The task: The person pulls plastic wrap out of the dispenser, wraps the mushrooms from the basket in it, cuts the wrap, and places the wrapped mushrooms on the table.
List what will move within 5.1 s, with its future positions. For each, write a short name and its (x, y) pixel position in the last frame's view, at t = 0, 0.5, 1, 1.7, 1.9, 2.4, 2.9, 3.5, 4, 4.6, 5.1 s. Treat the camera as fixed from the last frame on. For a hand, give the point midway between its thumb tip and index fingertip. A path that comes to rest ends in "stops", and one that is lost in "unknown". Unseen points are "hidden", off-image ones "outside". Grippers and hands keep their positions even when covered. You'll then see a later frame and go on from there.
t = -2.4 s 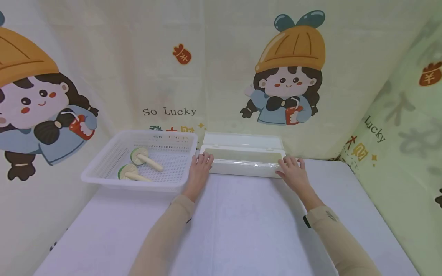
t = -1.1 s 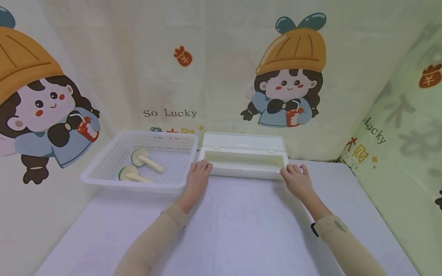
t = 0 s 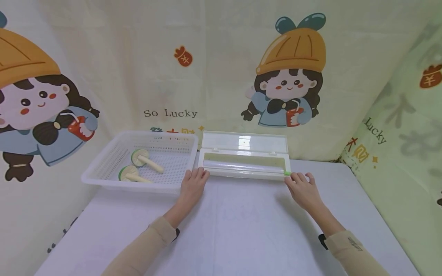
clear plastic wrap sheet: (245, 170) (245, 172) (244, 174) (245, 175) (245, 176) (245, 177) (245, 178) (245, 180) (245, 181) stops
left hand: (201, 176) (202, 178) (201, 180) (200, 183) (200, 184) (199, 186) (197, 187) (195, 189) (195, 191) (193, 193) (193, 196)
right hand: (289, 185) (290, 187) (292, 190) (293, 193) (293, 194) (294, 196) (294, 198) (295, 201) (296, 204) (297, 206) (298, 208)

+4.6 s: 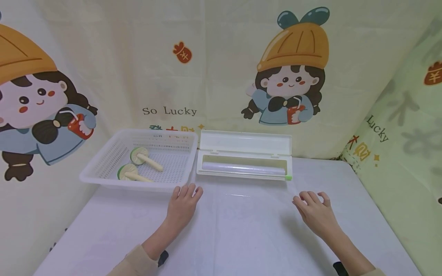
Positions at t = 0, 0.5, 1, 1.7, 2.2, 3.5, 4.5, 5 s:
clear plastic wrap sheet: (245, 182) (245, 184) (245, 184) (245, 186) (245, 187) (245, 190) (246, 192) (247, 194)
left hand: (193, 193) (193, 196) (192, 198) (190, 201) (189, 203) (187, 210) (186, 214) (186, 216)
right hand: (299, 206) (300, 209) (300, 210) (301, 214) (303, 217) (306, 223) (310, 228) (310, 230)

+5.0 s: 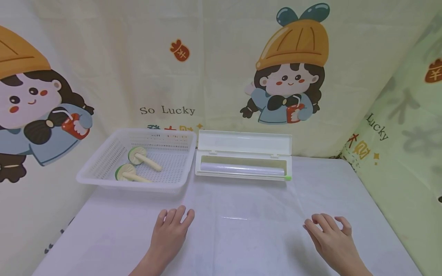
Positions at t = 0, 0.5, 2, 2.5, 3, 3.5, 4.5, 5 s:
left hand: (184, 218) (183, 220) (183, 226) (187, 220) (189, 215) (192, 214) (196, 218) (198, 224)
right hand: (310, 231) (311, 235) (315, 241) (308, 231) (300, 226) (295, 224) (289, 230) (289, 232)

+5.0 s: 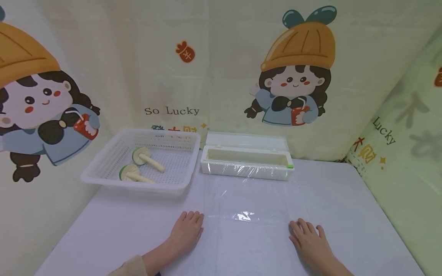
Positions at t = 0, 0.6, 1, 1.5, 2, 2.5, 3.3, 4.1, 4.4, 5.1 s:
green-capped mushroom: (135, 176) (135, 176) (135, 176) (135, 176) (136, 176) (140, 174) (148, 149) (238, 185) (247, 193) (247, 198)
left hand: (202, 226) (193, 215) (153, 175) (131, 165) (134, 172) (138, 175) (145, 151) (232, 186) (242, 196) (244, 197)

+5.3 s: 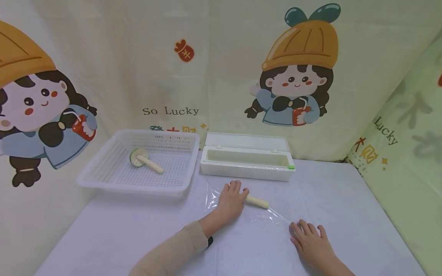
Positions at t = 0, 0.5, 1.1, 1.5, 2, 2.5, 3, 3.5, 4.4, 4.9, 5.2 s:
clear plastic wrap sheet: (248, 197) (248, 197) (248, 197) (249, 195) (248, 188) (249, 183) (249, 182) (249, 182) (248, 179) stops
green-capped mushroom: (247, 200) (243, 201) (243, 201) (243, 201) (241, 197) (241, 187) (241, 185) stops
left hand: (244, 198) (234, 202) (214, 214) (214, 211) (212, 204) (212, 188) (216, 179) (218, 177) (225, 178) (235, 188) (234, 187)
right hand: (294, 238) (292, 233) (293, 228) (292, 219) (292, 212) (288, 192) (284, 185) (277, 185) (247, 188) stops

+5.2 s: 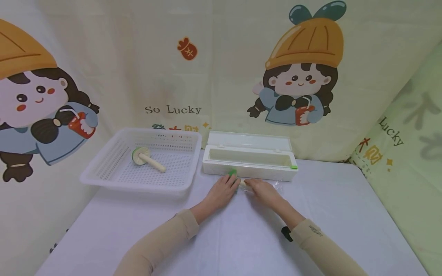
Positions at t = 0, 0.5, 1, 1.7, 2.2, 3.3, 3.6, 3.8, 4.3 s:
green-capped mushroom: (243, 182) (246, 182) (246, 178) (247, 173) (247, 172) (248, 182) (248, 187) (247, 189) (246, 193)
left hand: (236, 186) (237, 184) (238, 179) (239, 178) (239, 175) (239, 185) (239, 191) (238, 193) (237, 198)
right hand: (250, 187) (253, 184) (250, 182) (252, 177) (251, 175) (262, 188) (263, 193) (263, 195) (262, 200)

